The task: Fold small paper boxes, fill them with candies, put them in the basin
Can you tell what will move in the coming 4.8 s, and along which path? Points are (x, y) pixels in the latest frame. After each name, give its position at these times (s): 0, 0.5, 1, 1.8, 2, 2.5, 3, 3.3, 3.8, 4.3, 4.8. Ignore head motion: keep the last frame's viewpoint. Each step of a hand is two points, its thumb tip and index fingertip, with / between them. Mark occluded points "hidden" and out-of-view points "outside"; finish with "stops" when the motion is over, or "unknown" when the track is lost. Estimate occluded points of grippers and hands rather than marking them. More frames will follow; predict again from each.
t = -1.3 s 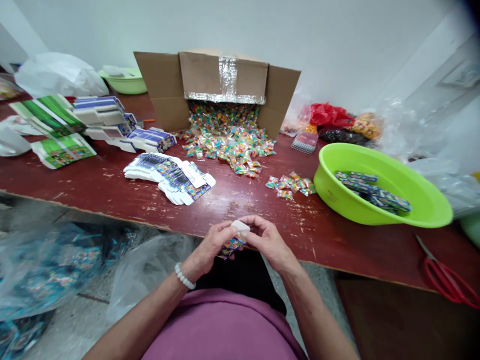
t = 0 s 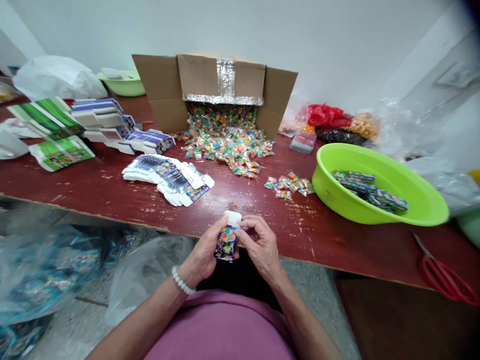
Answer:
small printed paper box: hidden hidden hidden (195, 186) (200, 185) (219, 220) (227, 244) (225, 239) (229, 239) (228, 249) (223, 243)
left hand: (229, 216)/(240, 221) (230, 217)/(243, 221) (229, 220)/(238, 221) (195, 173)/(205, 168) (196, 171)/(201, 170) (222, 205)/(219, 203) (241, 257)/(245, 255) (245, 243)/(242, 243) (232, 236)/(226, 220) (231, 229)/(225, 222) (225, 213)/(238, 226)
right hand: (237, 231)/(238, 229) (235, 231)/(234, 235) (229, 234)/(227, 233) unknown

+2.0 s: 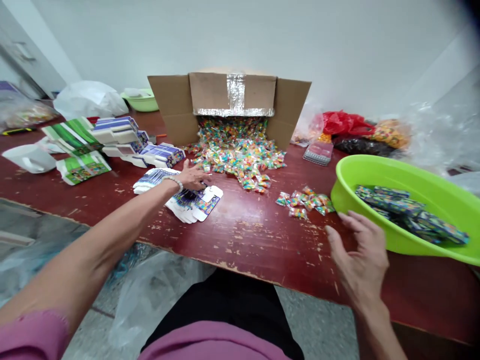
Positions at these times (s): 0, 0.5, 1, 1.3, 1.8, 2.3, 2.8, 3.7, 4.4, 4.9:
small printed paper box: (208, 200) (225, 247) (233, 281) (231, 273) (236, 272) (234, 285) (229, 275) (236, 267) (198, 299) (227, 281)
small colorful candy packet: (299, 212) (299, 212) (299, 212) (299, 212) (299, 212) (299, 212) (299, 212) (291, 210) (252, 246) (243, 273)
left hand: (204, 186)/(209, 184) (228, 233)/(226, 228) (249, 303)/(254, 296) (254, 282)/(251, 278) (239, 270)/(233, 248) (238, 263)/(232, 249) (232, 242)/(247, 253) (244, 264)/(245, 252) (199, 314)/(201, 300) (240, 300)/(243, 280)
right hand: (330, 226)/(342, 212) (246, 229)/(244, 222) (247, 258)/(246, 230) (243, 267)/(240, 252) (245, 256)/(246, 252) (242, 257)/(244, 256) (238, 253)/(239, 251) (284, 216)/(280, 210) (260, 247)/(258, 248) (243, 275)/(239, 269)

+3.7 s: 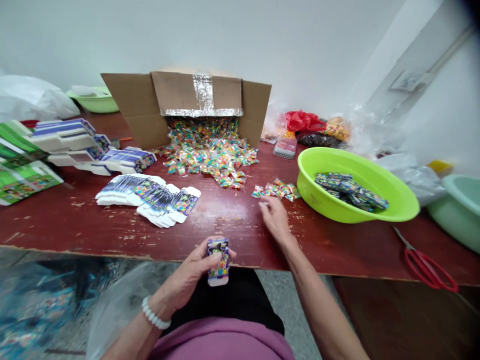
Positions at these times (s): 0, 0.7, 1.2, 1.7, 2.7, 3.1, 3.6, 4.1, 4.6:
small printed paper box: (217, 260) (182, 300) (209, 275) (207, 279) (208, 276) (206, 273) (215, 261) (377, 186) hidden
small colorful candy packet: (265, 202) (231, 239) (224, 265) (216, 261) hidden hidden hidden hidden hidden
left hand: (223, 254)/(225, 245) (184, 312)/(186, 299) (222, 288)/(224, 271) (206, 250)/(224, 268) (211, 243)/(226, 246) (208, 241)/(218, 250) (199, 234)/(214, 233) (181, 214)/(169, 209) (176, 214)/(170, 210)
right hand: (258, 207)/(255, 203) (237, 238)/(236, 239) (223, 265)/(219, 261) (216, 260)/(221, 254) (213, 256)/(214, 255) (202, 300)/(204, 252) (216, 276)/(210, 242) (301, 195)/(323, 174) (224, 228)/(224, 218)

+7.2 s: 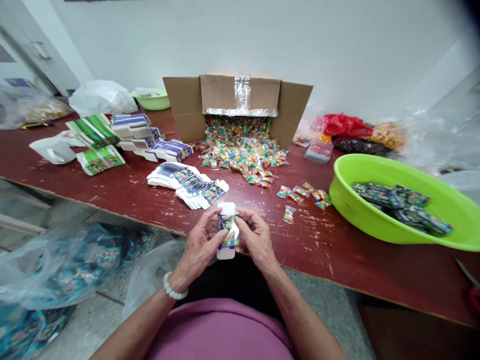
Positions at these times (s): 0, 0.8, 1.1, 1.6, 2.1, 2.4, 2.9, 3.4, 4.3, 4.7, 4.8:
small printed paper box: (228, 232) (224, 247) (230, 246) (231, 253) (198, 289) (221, 249) (231, 245) (228, 251) (229, 255) (224, 253) (224, 253)
small colorful candy packet: (289, 214) (289, 214) (289, 214) (289, 214) (279, 216) (240, 236) (241, 236) hidden hidden hidden hidden
left hand: (230, 231)/(223, 213) (225, 221)/(237, 239) (230, 222)/(240, 244) (239, 237)/(241, 232) (196, 293)/(200, 282) (224, 254)/(227, 249) (238, 253)/(240, 244) (233, 232)/(239, 244) (232, 226)/(243, 226) (230, 229)/(238, 228) (229, 228)/(235, 229)
right hand: (236, 220)/(236, 214) (235, 227)/(233, 231) (235, 225)/(236, 228) (255, 223)/(252, 221) (277, 211)/(279, 210) (244, 229)/(247, 228) (242, 228)/(243, 230) (235, 238)/(237, 238) (233, 241)/(233, 239) (223, 261)/(226, 240) (220, 273)/(225, 233)

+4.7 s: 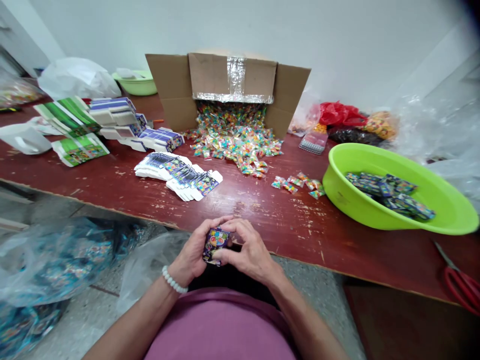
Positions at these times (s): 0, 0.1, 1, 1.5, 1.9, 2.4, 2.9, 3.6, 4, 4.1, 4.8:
small printed paper box: (207, 183) (207, 183) (207, 182) (224, 214) (220, 232) (233, 222) (228, 232) (227, 237) (229, 238) (228, 239) (229, 247)
left hand: (222, 221)/(231, 219) (222, 219)/(228, 220) (204, 189)/(193, 183) (222, 214)/(212, 214) (230, 243)/(236, 243) (235, 229)/(234, 221) (230, 228)/(226, 213) (230, 215)/(237, 231) (233, 213)/(238, 235) (234, 214)/(236, 236) (237, 227)/(242, 221)
right hand: (216, 253)/(219, 231) (213, 265)/(217, 224) (278, 193)/(281, 183) (236, 204)/(237, 197) (228, 219)/(226, 202) (232, 216)/(227, 216) (235, 215)/(233, 214) (234, 219)/(234, 222) (237, 219)/(235, 219) (237, 220)/(234, 220) (234, 236)/(231, 235)

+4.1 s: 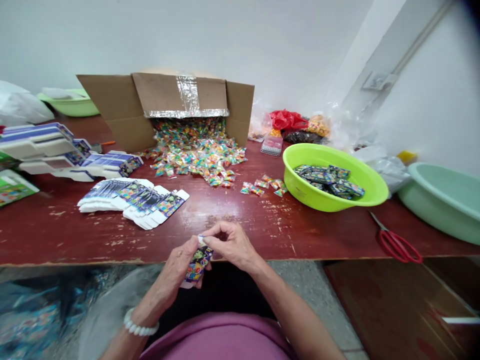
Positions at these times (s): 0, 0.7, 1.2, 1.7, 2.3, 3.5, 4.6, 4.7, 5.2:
small printed paper box: (197, 263) (199, 271) (191, 267) (183, 264) (196, 262) (192, 272) (314, 157) (322, 161) hidden
small printed paper box: (171, 204) (171, 204) (171, 204) (171, 204) (171, 204) (171, 204) (171, 204) (171, 204) (180, 213)
small colorful candy packet: (257, 191) (257, 191) (257, 190) (226, 228) (206, 252) hidden hidden hidden hidden
left hand: (200, 235)/(208, 256) (205, 248)/(213, 239) unknown
right hand: (204, 240)/(203, 241) (204, 258)/(201, 258) (256, 191)/(259, 192) (235, 222)/(232, 220) (214, 245)/(207, 244) (201, 250)/(202, 251) (292, 177)/(342, 137) (298, 171)/(345, 138) (202, 226)/(209, 207)

